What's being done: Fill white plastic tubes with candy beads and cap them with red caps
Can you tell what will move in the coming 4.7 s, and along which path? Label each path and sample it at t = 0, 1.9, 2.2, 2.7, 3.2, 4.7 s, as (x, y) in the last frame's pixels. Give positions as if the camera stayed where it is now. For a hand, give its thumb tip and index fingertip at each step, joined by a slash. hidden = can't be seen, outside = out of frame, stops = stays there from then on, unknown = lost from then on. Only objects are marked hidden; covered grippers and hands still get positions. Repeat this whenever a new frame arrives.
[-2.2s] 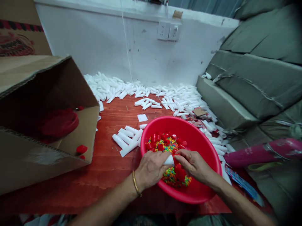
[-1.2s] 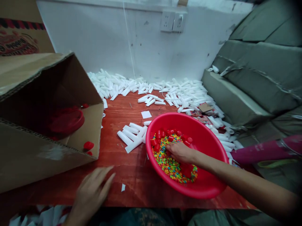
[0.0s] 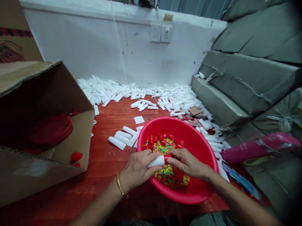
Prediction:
white plastic tube: (117, 143) (117, 143) (115, 141) (151, 150) (161, 160) hidden
red cap: hidden hidden (169, 155) (178, 151) (171, 158) hidden
left hand: (162, 168)/(162, 156) (97, 181)/(95, 184) (121, 137)/(114, 142) (152, 157)/(153, 145) (164, 166)/(164, 154) (94, 199)/(93, 196)
right hand: (167, 159)/(169, 163) (163, 158)/(159, 158) (165, 164)/(164, 156) (170, 158)/(169, 150) (169, 152)/(174, 168) (173, 153)/(170, 152)

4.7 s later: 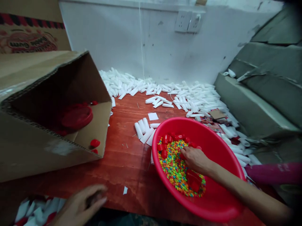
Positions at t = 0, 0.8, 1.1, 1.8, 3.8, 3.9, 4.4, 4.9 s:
white plastic tube: (139, 131) (137, 131) (167, 151) (171, 159) hidden hidden hidden hidden
red cap: hidden (177, 158) (188, 152) (183, 157) hidden hidden hidden hidden
left hand: (108, 186)/(107, 183) (139, 134)/(138, 129) (168, 157)/(170, 145) (176, 166)/(173, 157) (107, 193)/(108, 190) (125, 166)/(126, 163) (151, 133)/(149, 133) (149, 135)/(148, 132)
right hand: (188, 156)/(184, 155) (177, 164)/(172, 160) (182, 158)/(177, 150) (180, 152)/(189, 165) (183, 163)/(179, 164) (181, 168)/(176, 167) (185, 166)/(185, 159) (187, 162)/(186, 155)

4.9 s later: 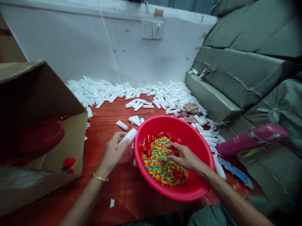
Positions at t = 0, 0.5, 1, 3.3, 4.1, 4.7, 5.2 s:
white plastic tube: (127, 138) (158, 155) (160, 155) hidden hidden hidden hidden
white plastic tube: (122, 125) (122, 125) (122, 125) (123, 125) (158, 147) (155, 151) (152, 154)
red cap: hidden hidden hidden (164, 155) (174, 146) (169, 149) (164, 153)
left hand: (129, 139)/(128, 136) (159, 159)/(159, 150) (162, 159)/(163, 150) (129, 121)/(126, 126) (157, 152)/(159, 142) (157, 153)/(156, 158) (157, 157)/(152, 162)
right hand: (168, 156)/(167, 150) (171, 155)/(167, 147) (171, 157)/(166, 148) (166, 161)/(163, 154) (166, 151)/(164, 143) (167, 154)/(162, 144) (165, 158)/(159, 151)

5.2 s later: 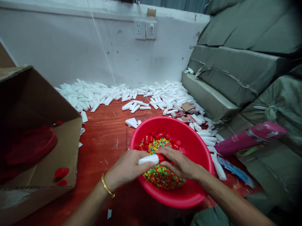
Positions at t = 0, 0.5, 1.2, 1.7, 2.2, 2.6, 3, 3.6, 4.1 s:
red cap: (161, 158) (164, 151) (154, 150) hidden hidden hidden hidden hidden hidden
white plastic tube: (132, 122) (132, 122) (132, 122) (132, 122) (132, 122) (132, 122) (131, 122) (123, 128) (151, 158)
red cap: hidden hidden hidden hidden hidden hidden hidden (163, 158) (169, 153)
left hand: (154, 163)/(150, 168) (160, 163)/(159, 157) (149, 168)/(149, 156) unknown
right hand: (163, 164)/(156, 157) (165, 155)/(160, 151) (171, 146)/(171, 152) (176, 161)/(175, 159) (173, 163)/(170, 164) (170, 165)/(166, 165) (163, 168)/(160, 167) (161, 168)/(159, 162) (163, 164)/(161, 154)

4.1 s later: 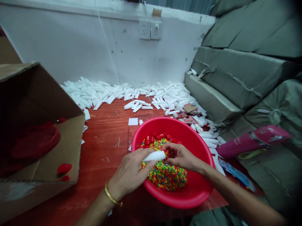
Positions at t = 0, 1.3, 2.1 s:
white plastic tube: (154, 156) (153, 163) (157, 161)
red cap: (170, 153) (165, 161) (169, 157)
left hand: (154, 161)/(156, 152) (156, 168)/(158, 157) (161, 168)/(161, 155)
right hand: (164, 163)/(163, 154) (164, 162)/(167, 166) (168, 161)/(166, 157)

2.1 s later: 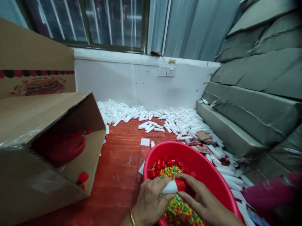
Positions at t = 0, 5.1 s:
right hand: (180, 190)/(177, 185) (211, 162)/(211, 157)

